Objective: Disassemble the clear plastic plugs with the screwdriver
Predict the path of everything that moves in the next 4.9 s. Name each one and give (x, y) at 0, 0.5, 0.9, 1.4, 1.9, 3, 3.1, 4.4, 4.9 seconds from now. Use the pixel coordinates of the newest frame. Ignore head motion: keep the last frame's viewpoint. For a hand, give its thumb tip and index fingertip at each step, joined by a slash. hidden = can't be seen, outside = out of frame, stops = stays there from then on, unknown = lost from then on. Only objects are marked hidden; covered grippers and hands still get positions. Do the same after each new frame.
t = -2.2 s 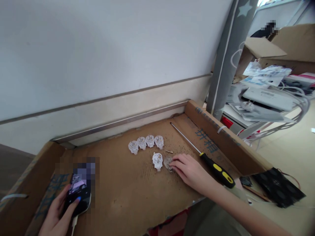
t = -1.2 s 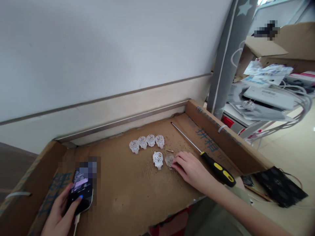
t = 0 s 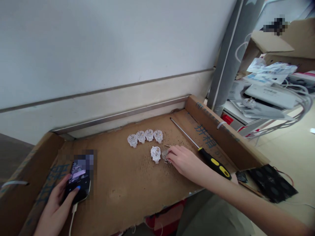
white plastic plug base: (156, 154) (156, 154) (158, 151) stops
left hand: (76, 184)/(70, 174) (81, 177)/(66, 165) (166, 163)/(166, 158) (165, 160)/(164, 159) (166, 163)/(165, 158) (166, 164)/(165, 159) (166, 163)/(166, 158) (165, 162)/(167, 155) (121, 162)/(115, 149)
right hand: (170, 160)/(170, 160) (171, 159)/(172, 161) (170, 158)/(172, 157) (170, 161)/(171, 157) (168, 159)/(168, 159) (169, 160)/(167, 160) (169, 160)/(167, 159) (171, 158)/(171, 158) (173, 140)/(172, 141)

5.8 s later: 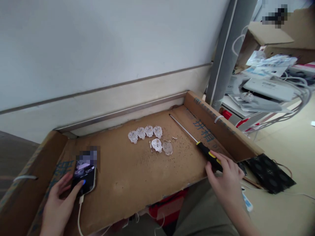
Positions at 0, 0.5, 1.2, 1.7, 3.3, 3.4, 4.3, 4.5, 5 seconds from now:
black and yellow screwdriver: (202, 147) (193, 141) (192, 138) stops
right hand: (212, 163)/(213, 153) (197, 147)/(199, 145) (175, 143)/(176, 139) (168, 142)/(167, 143) (171, 149)/(168, 151) (169, 149)/(169, 150) (171, 150)/(169, 152) (172, 150)/(170, 152) (169, 148)/(166, 148)

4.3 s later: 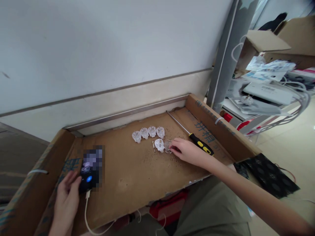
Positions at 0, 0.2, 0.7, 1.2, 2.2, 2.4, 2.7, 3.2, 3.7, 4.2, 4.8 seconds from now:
left hand: (76, 176)/(70, 170) (88, 171)/(79, 165) (165, 151)/(166, 146) (165, 149)/(166, 147) (165, 152)/(166, 149) (166, 152)/(167, 150) (166, 151)/(167, 150) (166, 151)/(167, 149) stops

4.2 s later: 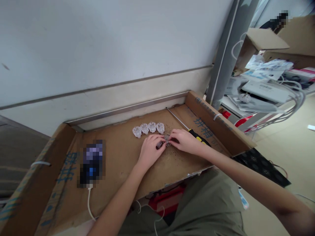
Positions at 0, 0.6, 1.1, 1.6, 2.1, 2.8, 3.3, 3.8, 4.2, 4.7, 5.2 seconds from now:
black and yellow screwdriver: (191, 132) (191, 132) (191, 132) (191, 132) (191, 132) (191, 132) (193, 131) (212, 107) (201, 109) (202, 108) (193, 102)
right hand: (169, 142)/(170, 142) (170, 142)/(170, 142) (170, 141)/(170, 141) (172, 141)/(171, 141) (171, 142)/(170, 142) (171, 141)/(171, 142) (207, 147)/(203, 136) (245, 52)/(243, 79) (230, 51)/(230, 71) (227, 49)/(229, 70) (220, 42)/(204, 59)

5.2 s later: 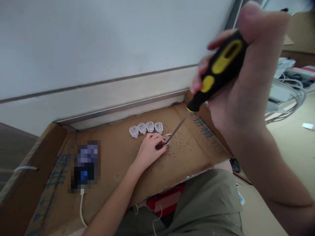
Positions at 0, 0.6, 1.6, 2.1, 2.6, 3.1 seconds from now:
black and yellow screwdriver: (196, 102) (174, 96) (168, 93) (171, 93) (173, 92) (167, 94)
right hand: (235, 26)/(212, 49) (180, 65)/(166, 25) (152, 81)/(144, 52) (153, 72)/(150, 54) (167, 55)/(171, 41) (152, 80)/(142, 53)

